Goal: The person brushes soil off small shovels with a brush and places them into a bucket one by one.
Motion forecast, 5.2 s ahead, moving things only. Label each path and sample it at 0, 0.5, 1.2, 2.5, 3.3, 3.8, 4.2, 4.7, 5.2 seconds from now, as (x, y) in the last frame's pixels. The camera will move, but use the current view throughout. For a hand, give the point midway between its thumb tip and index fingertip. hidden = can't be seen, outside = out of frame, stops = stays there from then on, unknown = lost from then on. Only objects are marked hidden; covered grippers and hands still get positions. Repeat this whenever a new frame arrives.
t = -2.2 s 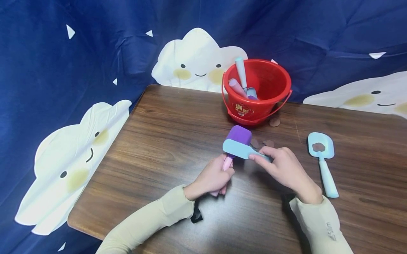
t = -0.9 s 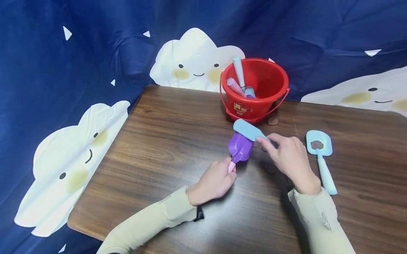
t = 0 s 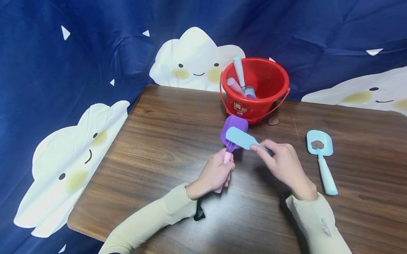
purple shovel with pink handle: (230, 148) (235, 150) (230, 149) (236, 151) (236, 157) (238, 155) (229, 147) (231, 149) (231, 151)
light blue brush: (249, 143) (262, 131) (257, 137) (263, 130) (250, 134) (264, 126) (245, 143) (262, 129) (244, 142)
right hand: (259, 149) (269, 140) (264, 144) (272, 138) (262, 139) (273, 133) (257, 150) (271, 137) (256, 147)

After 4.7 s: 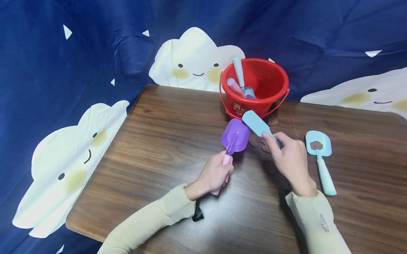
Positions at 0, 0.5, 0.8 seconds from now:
light blue brush: (262, 130) (243, 142) (260, 130)
right hand: (271, 138) (256, 148) (270, 137)

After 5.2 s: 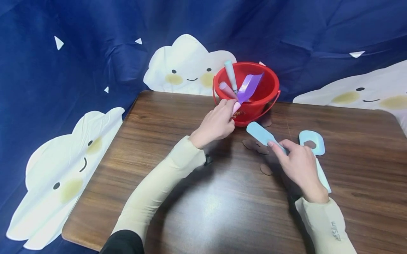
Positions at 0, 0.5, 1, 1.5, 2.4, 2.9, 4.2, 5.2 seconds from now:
light blue brush: (266, 139) (266, 139) (266, 139) (267, 140) (328, 128) (359, 134) (355, 135) (353, 136)
light blue shovel: (317, 159) (317, 159) (317, 159) (317, 159) (317, 159) (317, 159) (312, 151) (311, 154)
brown soil piece: (310, 145) (310, 145) (310, 145) (310, 145) (310, 145) (310, 145) (316, 142) (317, 148)
left hand: (239, 113) (241, 105) (244, 104) (232, 97) (253, 134) (299, 169) (312, 187) (308, 166)
right hand: (278, 145) (277, 145) (277, 146) (279, 146) (334, 143) (359, 148) (357, 149) (355, 151)

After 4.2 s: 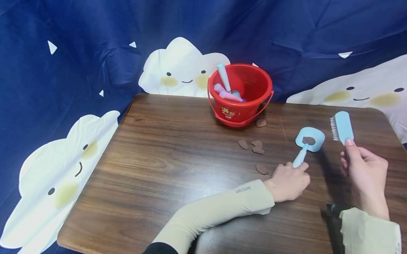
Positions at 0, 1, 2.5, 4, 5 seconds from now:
light blue brush: (345, 133) (343, 134) (317, 131) (244, 148) (243, 146)
light blue shovel: (305, 150) (304, 152) (258, 158) (229, 155) (226, 156)
brown soil piece: (309, 140) (310, 147) (267, 150) hidden hidden
left hand: (306, 185) (302, 164) (254, 170) (241, 175) (237, 174)
right hand: (347, 147) (346, 148) (321, 146) (254, 155) (252, 152)

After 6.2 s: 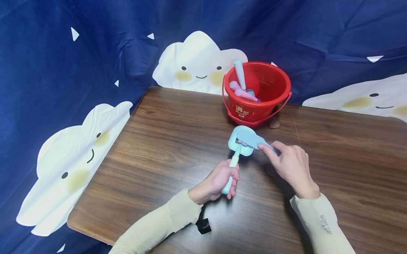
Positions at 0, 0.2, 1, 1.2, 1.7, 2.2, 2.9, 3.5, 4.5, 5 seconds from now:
light blue brush: (258, 143) (264, 140) (254, 146) (254, 145) (254, 143) (259, 136) (252, 144) (261, 135) (262, 138) (251, 148)
right hand: (270, 149) (273, 147) (266, 152) (267, 151) (266, 149) (269, 145) (263, 150) (270, 143) (274, 145) (262, 154)

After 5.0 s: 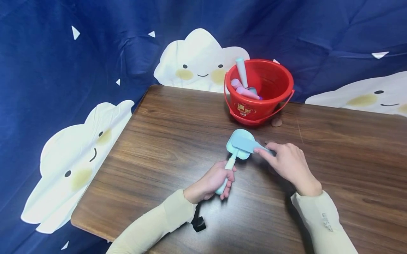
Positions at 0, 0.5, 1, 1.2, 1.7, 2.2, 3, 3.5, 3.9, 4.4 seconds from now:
light blue brush: (253, 147) (261, 137) (255, 144) (259, 138) (248, 149) (257, 141) (253, 146) (262, 135) (259, 138) (255, 140)
right hand: (264, 152) (272, 143) (265, 150) (270, 143) (262, 156) (267, 146) (265, 153) (273, 142) (270, 145) (267, 146)

